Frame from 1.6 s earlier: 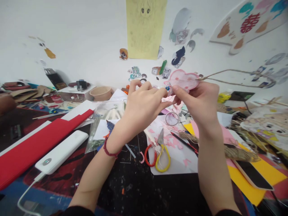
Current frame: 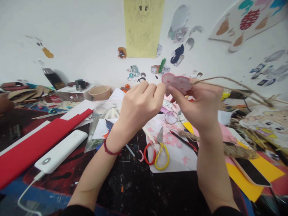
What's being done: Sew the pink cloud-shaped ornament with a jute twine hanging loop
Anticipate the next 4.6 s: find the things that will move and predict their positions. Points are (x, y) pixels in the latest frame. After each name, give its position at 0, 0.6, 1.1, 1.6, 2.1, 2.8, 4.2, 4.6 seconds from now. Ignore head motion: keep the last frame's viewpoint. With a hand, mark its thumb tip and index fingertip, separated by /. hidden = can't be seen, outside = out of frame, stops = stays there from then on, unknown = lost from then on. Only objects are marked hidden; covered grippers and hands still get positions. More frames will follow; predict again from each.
thin silver wire thread: (116, 101) (116, 100) (164, 93) (161, 89) (170, 103) (168, 98) (168, 94) (172, 103)
left hand: (167, 91)/(156, 98) (165, 96)/(159, 95) (162, 94)/(156, 101) (162, 91)/(157, 101) (159, 91)/(159, 98) (156, 91)/(160, 99) (169, 90)/(160, 104) (169, 96)/(170, 95)

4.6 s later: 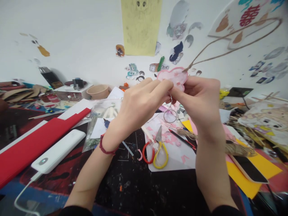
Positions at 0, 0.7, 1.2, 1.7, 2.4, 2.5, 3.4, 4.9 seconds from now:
pink cloud ornament with twine loop: (173, 77) (173, 77) (173, 75) (166, 79) (161, 80) (163, 80) (169, 79) (172, 76)
thin silver wire thread: (171, 101) (154, 112) (149, 104) (148, 101) (155, 93) (154, 95) (140, 97) (164, 92)
left hand: (167, 94)/(168, 93) (164, 88)/(162, 89) (162, 84)/(154, 94) (157, 80)/(150, 91) (156, 77)/(151, 96) (157, 77)/(151, 97) (167, 85)/(162, 94) (168, 87)/(163, 92)
right hand: (168, 87)/(170, 95) (168, 86)/(168, 93) (169, 84)/(168, 92) (162, 91)/(160, 93) (162, 89)/(160, 91) (163, 89)/(160, 94) (170, 91)/(173, 98) (171, 88)/(170, 93)

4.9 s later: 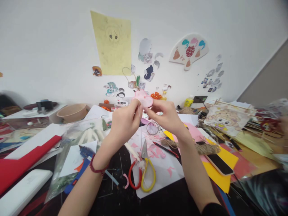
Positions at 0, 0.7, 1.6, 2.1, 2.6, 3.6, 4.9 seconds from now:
pink cloud ornament with twine loop: (144, 98) (142, 98) (145, 96) (147, 94) (146, 94) (144, 98) (145, 89)
thin silver wire thread: (139, 113) (138, 114) (134, 113) (125, 112) (127, 115) (126, 119) (135, 107)
left hand: (141, 108)/(139, 113) (142, 107)/(139, 113) (143, 106)/(140, 111) (141, 103)/(139, 105) (145, 104)/(143, 107) (146, 106)/(138, 114) (134, 108)/(130, 115)
right hand: (144, 109)/(145, 113) (144, 108)/(145, 114) (146, 105)/(146, 110) (147, 104)/(147, 109) (145, 106)/(146, 111) (143, 110)/(144, 111) (142, 102)/(145, 105)

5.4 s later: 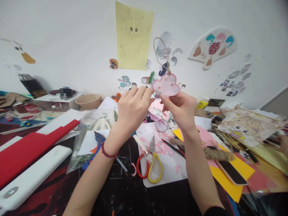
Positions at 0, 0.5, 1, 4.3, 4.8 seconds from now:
thin silver wire thread: (154, 96) (157, 97) (142, 86) (118, 97) (168, 91)
left hand: (153, 98)/(150, 96) (154, 98)/(152, 101) (137, 86)/(138, 89) (146, 97)/(147, 90) (162, 105)/(161, 112)
right hand: (161, 96)/(162, 99) (163, 95)/(164, 99) (164, 94)/(161, 99) (166, 94)/(161, 100) (164, 96)/(161, 105)

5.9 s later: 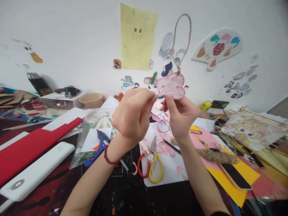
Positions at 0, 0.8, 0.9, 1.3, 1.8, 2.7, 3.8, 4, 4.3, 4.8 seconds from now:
pink cloud ornament with twine loop: (171, 86) (177, 86) (178, 86) (182, 84) (183, 99) (178, 91) (177, 90) (173, 90) (171, 92) (184, 88)
thin silver wire thread: (159, 92) (167, 97) (168, 98) (173, 101) (166, 94) (170, 103) (167, 98) (173, 101) (173, 102) (171, 109)
left hand: (156, 96)/(163, 99) (164, 101)/(170, 105) (165, 103)/(170, 106) (169, 104)/(171, 107) (167, 100)/(166, 101) (175, 109)/(170, 107) (166, 101)/(170, 99) (171, 104)/(174, 101) (171, 107)/(175, 106) (172, 114)/(174, 114)
right hand: (167, 96)/(164, 102) (173, 96)/(168, 103) (174, 96)/(169, 103) (176, 95)/(172, 104) (169, 96)/(164, 94) (164, 98)/(166, 110) (167, 97)/(165, 103) (165, 101)/(169, 107) (165, 103)/(171, 111) (175, 96)/(169, 104)

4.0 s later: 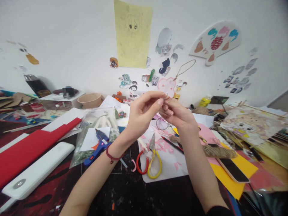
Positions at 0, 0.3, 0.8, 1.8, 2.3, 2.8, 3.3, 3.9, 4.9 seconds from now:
pink cloud ornament with twine loop: (167, 86) (164, 88) (177, 84) (167, 92) (178, 85) (184, 82) (194, 79) (186, 79) (187, 81)
thin silver wire thread: (166, 97) (166, 98) (164, 106) (162, 108) (166, 107) (168, 104) (169, 101) (167, 99) (165, 100)
left hand: (165, 101)/(167, 97) (164, 104)/(168, 102) (165, 110)/(168, 110) (157, 115)/(155, 119) (165, 114)/(158, 118) (163, 111)/(155, 118) (159, 112)/(155, 118) (158, 107)/(156, 115) (156, 106)/(151, 114)
right hand: (159, 98)/(164, 103) (159, 100)/(166, 107) (168, 92)/(163, 100) (160, 100)/(165, 106) (169, 90)/(169, 97) (174, 87)/(172, 97) (181, 84)/(178, 92) (178, 85)/(174, 92) (177, 85)/(171, 94)

